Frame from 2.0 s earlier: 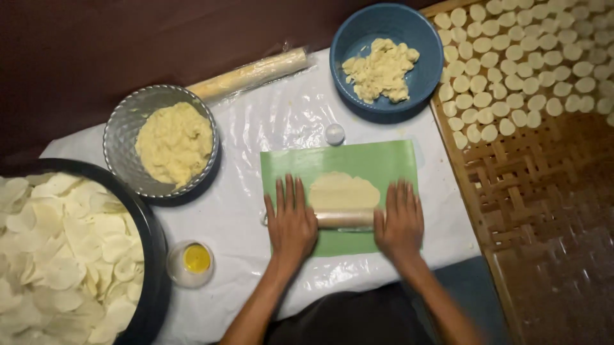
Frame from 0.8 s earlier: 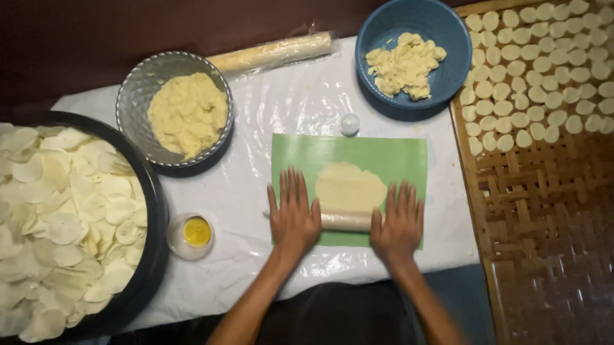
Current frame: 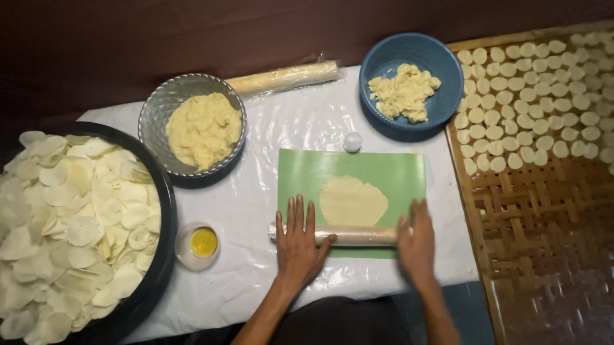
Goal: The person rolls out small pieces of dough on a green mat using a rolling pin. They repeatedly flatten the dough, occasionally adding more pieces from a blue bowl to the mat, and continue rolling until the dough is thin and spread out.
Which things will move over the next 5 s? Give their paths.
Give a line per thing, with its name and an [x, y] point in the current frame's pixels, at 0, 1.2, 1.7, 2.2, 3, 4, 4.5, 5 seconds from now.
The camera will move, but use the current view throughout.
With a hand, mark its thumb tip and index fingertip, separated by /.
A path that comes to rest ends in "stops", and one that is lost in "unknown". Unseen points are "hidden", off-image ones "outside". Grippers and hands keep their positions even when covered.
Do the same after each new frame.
plastic-wrapped rolling pin with white band: [345, 236] [282, 167] [277, 163] [276, 163] [278, 161] [282, 162] [283, 159] [331, 191]
green mat: [352, 203] [352, 203] [352, 203] [352, 203] [352, 203] [352, 203] [340, 196] [368, 192]
small dough piece: hidden [414, 108] [383, 125] [298, 182] [300, 181] [305, 181] [305, 182] hidden
left hand: [339, 237]/[312, 204] [277, 207]/[270, 213] [271, 204]/[269, 209] [268, 202]/[271, 209] [268, 200]/[272, 206] [271, 200]/[275, 206] [273, 202]/[276, 207] [290, 206]/[295, 182]
right hand: [402, 220]/[412, 203] [419, 112]/[420, 114] [392, 127]/[396, 125] [297, 185]/[297, 178] [301, 188]/[301, 180] [303, 193]/[303, 189] [397, 193]/[417, 179] [439, 168]/[444, 158]

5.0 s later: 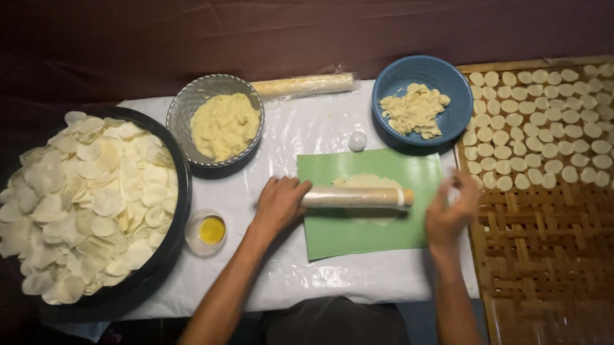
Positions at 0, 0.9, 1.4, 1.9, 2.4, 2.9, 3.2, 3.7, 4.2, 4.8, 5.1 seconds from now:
plastic-wrapped rolling pin with white band: [342, 197] [341, 198] [340, 199] [339, 197] [338, 220] [330, 223] [333, 219] [305, 186] [300, 181] stops
green mat: [374, 203] [374, 203] [374, 203] [374, 203] [374, 203] [374, 203] [365, 203] [377, 184] stops
flattened dough sheet: [370, 195] [370, 195] [370, 195] [370, 195] [370, 195] [370, 195] [363, 196] [374, 182] stops
left hand: [301, 209]/[308, 186] [316, 187]/[317, 163] [315, 191]/[315, 166] [323, 158]/[308, 133] [314, 206]/[306, 179] [316, 237]/[303, 203] [306, 235]/[299, 211] [289, 210]/[272, 196] [284, 206]/[268, 190] stops
right hand: [447, 177]/[451, 168] [372, 211]/[389, 191] [373, 215]/[390, 196] [374, 173]/[400, 157] [370, 217]/[389, 200] [365, 233]/[381, 205] [426, 198]/[441, 195] [445, 148]/[453, 141] [394, 124]/[408, 123] [409, 130]/[408, 132] [412, 122]/[408, 120]

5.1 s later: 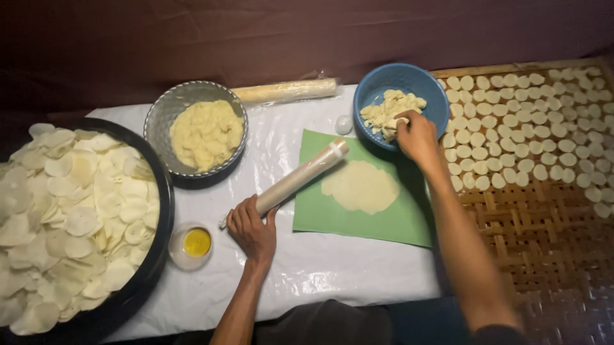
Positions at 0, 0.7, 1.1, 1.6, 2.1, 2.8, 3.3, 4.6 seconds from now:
small dough piece: [400, 122] [329, 198] [326, 194] [325, 192] [328, 191] [327, 196] [328, 194] [332, 199]
right hand: [401, 124]/[396, 123] [327, 202]/[333, 193] [329, 209]/[327, 190] [319, 213]/[327, 188] [322, 207]/[330, 186] [309, 214]/[319, 189] [317, 197]/[321, 190] [388, 131]/[386, 120]

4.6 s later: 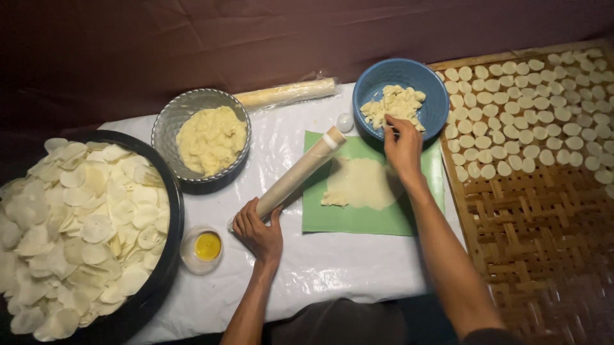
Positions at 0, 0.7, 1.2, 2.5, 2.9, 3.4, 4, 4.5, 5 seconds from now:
plastic-wrapped rolling pin with white band: [291, 178] [335, 195] [340, 211] [341, 182] [343, 193] [343, 195] [346, 200] [343, 197] [341, 201]
left hand: [283, 206]/[258, 199] [315, 198]/[299, 187] [307, 204]/[307, 178] [321, 141]/[298, 116] [315, 167]/[308, 143] [313, 177]/[311, 153] [315, 178]/[309, 156] [314, 175]/[305, 155] [317, 183]/[313, 156]
right hand: [387, 129]/[384, 118] [363, 172]/[366, 169] [367, 210]/[381, 186] [377, 161]/[391, 152] [371, 179]/[392, 163] [365, 196]/[389, 174] [322, 222]/[325, 218] [402, 134]/[408, 123] [366, 196]/[382, 174]

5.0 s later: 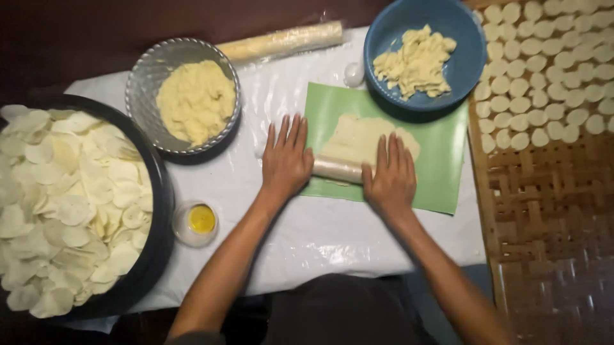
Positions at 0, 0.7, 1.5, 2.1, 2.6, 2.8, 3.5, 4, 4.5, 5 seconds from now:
plastic-wrapped rolling pin with white band: [336, 169] [335, 163] [308, 174] [278, 164] [261, 158] [266, 158] [259, 151] [256, 153] [258, 153] [260, 147]
green mat: [383, 149] [383, 149] [368, 157] [337, 177] stops
flattened dough sheet: [366, 146] [366, 146] [349, 153] [332, 169] [317, 157] stops
small dough piece: hidden hidden hidden hidden hidden hidden hidden [423, 87] [433, 56] [287, 167]
left hand: [310, 149]/[306, 119] [313, 139]/[302, 109] [285, 203]/[263, 182] [265, 201]/[243, 192] [285, 201]/[270, 201] [286, 203]/[273, 200] [284, 198]/[277, 194] [281, 199]/[277, 194] [283, 200]/[277, 194] [288, 191]/[280, 188]
right hand: [363, 163]/[381, 138] [359, 154]/[379, 131] [423, 193]/[434, 189] [357, 243]/[351, 258] [418, 77]/[423, 77] [407, 88]/[424, 78] [422, 85]/[431, 82] [426, 109]/[415, 89] [433, 63]/[436, 42] [293, 168]/[292, 165]

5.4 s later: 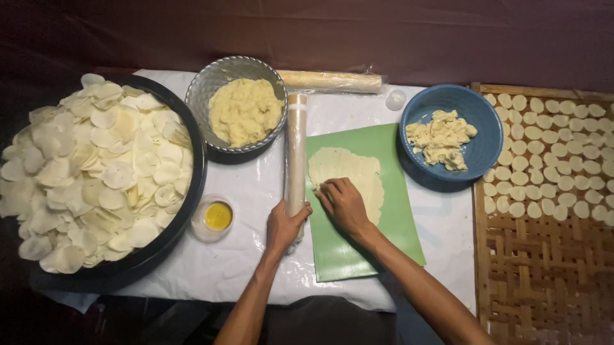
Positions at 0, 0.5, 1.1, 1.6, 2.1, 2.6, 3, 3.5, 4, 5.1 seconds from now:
plastic-wrapped rolling pin with white band: [296, 165] [299, 160] [306, 157] [326, 191] [331, 200] [328, 179] [331, 202] [332, 202] [329, 210] [339, 204]
left hand: [312, 212]/[304, 207] [315, 199]/[298, 200] [311, 202]/[291, 196] [307, 203]/[295, 186] [299, 195]/[297, 173] [304, 152]/[291, 146] [302, 197]/[295, 172] [306, 191]/[299, 167] [299, 212]/[306, 192] [312, 213]/[306, 189]
right hand: [319, 193]/[322, 187] [322, 196]/[314, 186] [333, 198]/[328, 192] [358, 176]/[361, 173] [359, 197]/[368, 171] [357, 154]/[365, 129] [357, 203]/[372, 178] [358, 192]/[377, 169] [358, 192]/[373, 172] [354, 207]/[367, 183]

